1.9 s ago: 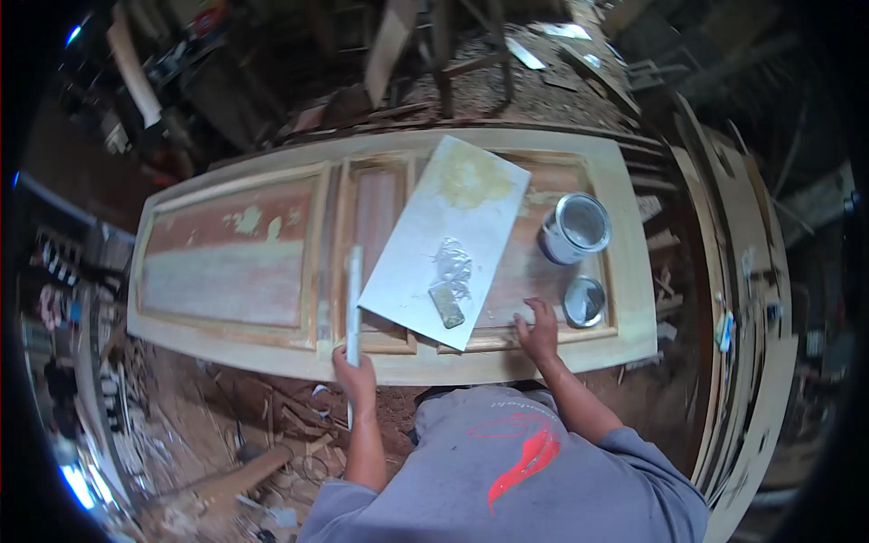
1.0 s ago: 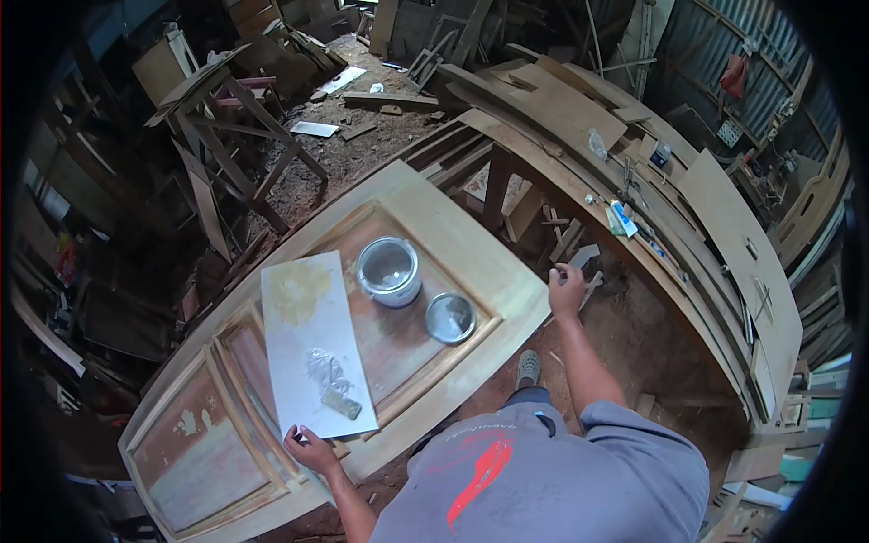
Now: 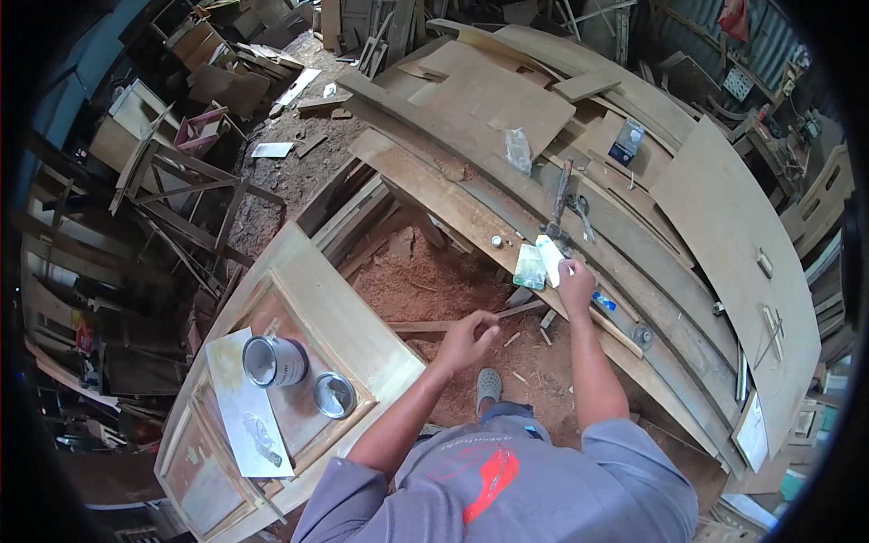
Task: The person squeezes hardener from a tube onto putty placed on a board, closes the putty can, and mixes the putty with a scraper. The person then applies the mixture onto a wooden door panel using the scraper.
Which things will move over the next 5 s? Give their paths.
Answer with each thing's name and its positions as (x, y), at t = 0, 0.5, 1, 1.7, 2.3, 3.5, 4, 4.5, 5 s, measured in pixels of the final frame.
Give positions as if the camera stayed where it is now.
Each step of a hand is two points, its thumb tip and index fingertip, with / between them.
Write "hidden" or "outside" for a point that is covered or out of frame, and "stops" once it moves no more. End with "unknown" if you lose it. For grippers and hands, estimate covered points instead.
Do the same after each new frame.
white hardener tube: (551, 259) (438, 296) (298, 448) (266, 484) (254, 468) (234, 462) (234, 459) (250, 461) (243, 458)
left hand: (497, 330)/(494, 319) (428, 285)/(440, 274) (282, 446)/(288, 437) (257, 480)/(262, 475) (243, 465)/(250, 458) (233, 469)/(236, 467) (235, 466)/(237, 465) (248, 463)/(249, 464) (246, 462)/(249, 461)
right hand: (561, 263)/(565, 261) (469, 301)/(459, 303) (327, 417)/(334, 401) (303, 416)/(307, 409) (292, 441)/(294, 432) (236, 469)/(243, 466) (258, 438)/(266, 432) (279, 405)/(291, 397) (243, 466)/(245, 459)

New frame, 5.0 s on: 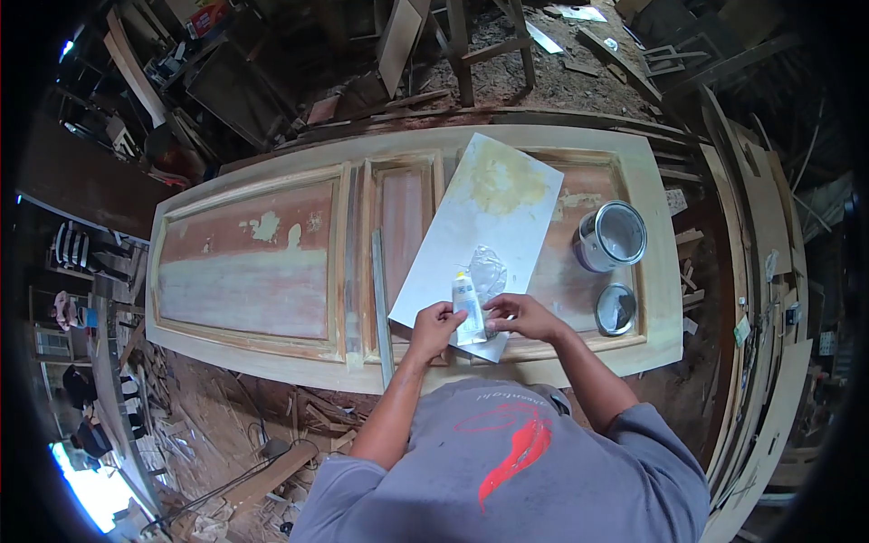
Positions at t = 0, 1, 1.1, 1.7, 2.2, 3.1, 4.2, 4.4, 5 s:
white hardener tube: (467, 308) (479, 303) (479, 303) (473, 315) (452, 317) (457, 280) (463, 277) stops
left hand: (463, 314)/(460, 314) (472, 318)/(469, 320) (473, 317)/(470, 320) (470, 303)/(472, 304) (461, 298)/(465, 301) (458, 286)/(452, 290) (464, 283)/(456, 285) stops
right hand: (489, 325)/(488, 315) (480, 325)/(480, 324) (481, 316)/(481, 317) (479, 310)/(479, 308) (497, 321)/(504, 324) (502, 327)/(511, 321) (505, 319)/(506, 315) stops

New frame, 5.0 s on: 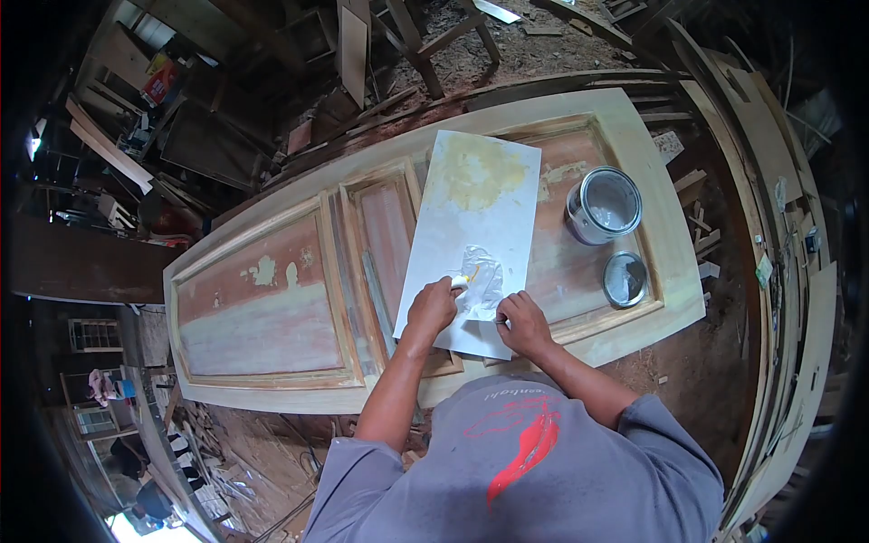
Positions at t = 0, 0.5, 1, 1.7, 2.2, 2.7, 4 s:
white hardener tube: (456, 282) (456, 285) (457, 286) (430, 308) (472, 308) (368, 355) (562, 309)
left hand: (456, 291)/(451, 291) (457, 292)/(451, 294) (458, 294)/(449, 296) (445, 310)/(434, 306) (494, 309)/(488, 310) (390, 338)/(388, 341) (581, 316)/(570, 305)
right hand: (503, 319)/(504, 315) (503, 320)/(504, 317) (504, 320)/(504, 317) (513, 328)/(514, 324) (526, 332)/(525, 321) (576, 282)/(588, 268) (625, 290)/(633, 281)

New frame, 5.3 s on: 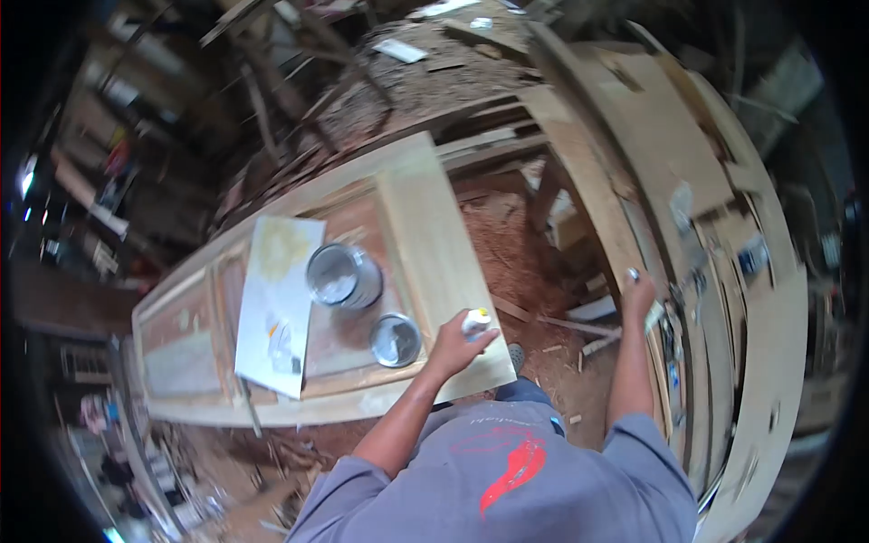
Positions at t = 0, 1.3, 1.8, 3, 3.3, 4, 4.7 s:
white hardener tube: (475, 323) (346, 371) (450, 347) stops
metal putty can: (344, 277) (344, 277) (344, 277) (344, 277) (344, 277) (348, 275) (355, 261)
round metal can lid: (395, 341) (395, 341) (393, 336) (324, 306) (326, 269) (347, 272) (350, 257)
small white tube cap: (633, 274) (348, 362) (446, 317) hidden hidden hidden (455, 316)
left hand: (496, 332)/(482, 324) (347, 388)/(350, 376) (394, 349)/(389, 333) (282, 326)/(273, 310) (296, 299)/(287, 288) (317, 279)/(309, 277) (332, 246)/(324, 254)
right hand: (629, 273)/(635, 271) (355, 356)/(371, 371) (446, 343)/(454, 335) (331, 312)/(334, 301) (343, 286)/(337, 277) (339, 271)/(351, 243) (362, 238)/(359, 230)

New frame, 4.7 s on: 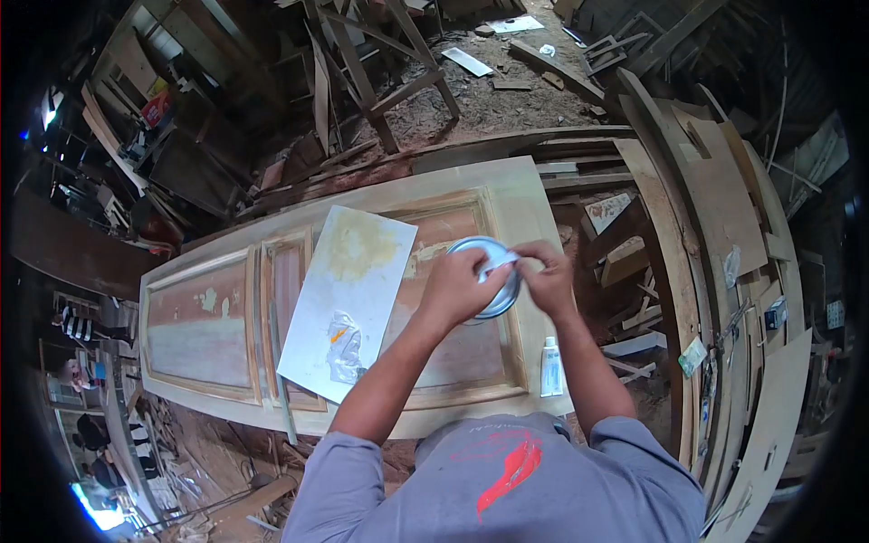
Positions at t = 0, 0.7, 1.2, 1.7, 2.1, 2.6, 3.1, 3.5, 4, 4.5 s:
white mixing board: (346, 303) (346, 303) (346, 303) (349, 309) (363, 313) (366, 319) (378, 325) (378, 323) (360, 323) (360, 320)
flat metal scraper: (346, 375) (346, 375) (346, 375) (346, 375) (369, 378) (382, 392) (398, 398) (394, 400) (402, 377) (415, 363)
metal putty can: (482, 280) (556, 274) (547, 277) stops
round metal can lid: (483, 276) (558, 272) stops
left hand: (507, 268)/(483, 273) (567, 297)/(551, 280) (295, 388)/(290, 383) (283, 362)/(280, 357) (306, 381)/(312, 383) (319, 388)/(330, 387) (339, 396)/(348, 395) (339, 395)/(348, 393) (305, 400)/(331, 390) (328, 404)/(339, 392)
right hand: (515, 261)/(514, 252) (580, 257)/(570, 237) (407, 374)/(407, 364) (359, 387)/(361, 371) (385, 389)/(383, 368) (399, 402)/(403, 387) (419, 398)/(414, 386) (416, 399)/(402, 388) (414, 383)/(414, 379) (427, 377)/(426, 368)

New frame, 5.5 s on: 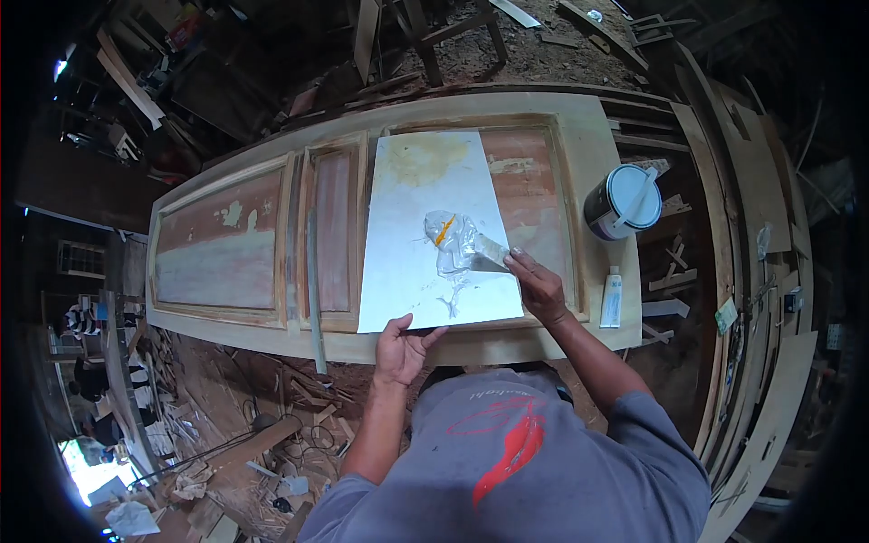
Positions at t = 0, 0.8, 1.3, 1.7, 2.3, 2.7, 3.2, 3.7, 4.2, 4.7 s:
flat metal scraper: (494, 251) (524, 280) (504, 252) (498, 262) (466, 241) (462, 255) (454, 287) (445, 287) (447, 271) (455, 272)
left hand: (406, 316)/(425, 302) (409, 320)/(428, 307) (417, 322)/(434, 309) (418, 320)/(436, 309) (415, 321)/(430, 309) (414, 320)/(430, 310) (417, 320)/(432, 310) (417, 321)/(433, 312) (417, 321)/(432, 313) (431, 329)/(444, 329)
right hand: (522, 273)/(509, 258) (559, 304)/(539, 290) (536, 253)/(531, 246) (510, 261)/(512, 259) (488, 248)/(485, 239) (489, 274)/(475, 263) (468, 292)/(470, 287) (464, 282)/(464, 275) (469, 265)/(461, 261) (474, 270)/(464, 266)

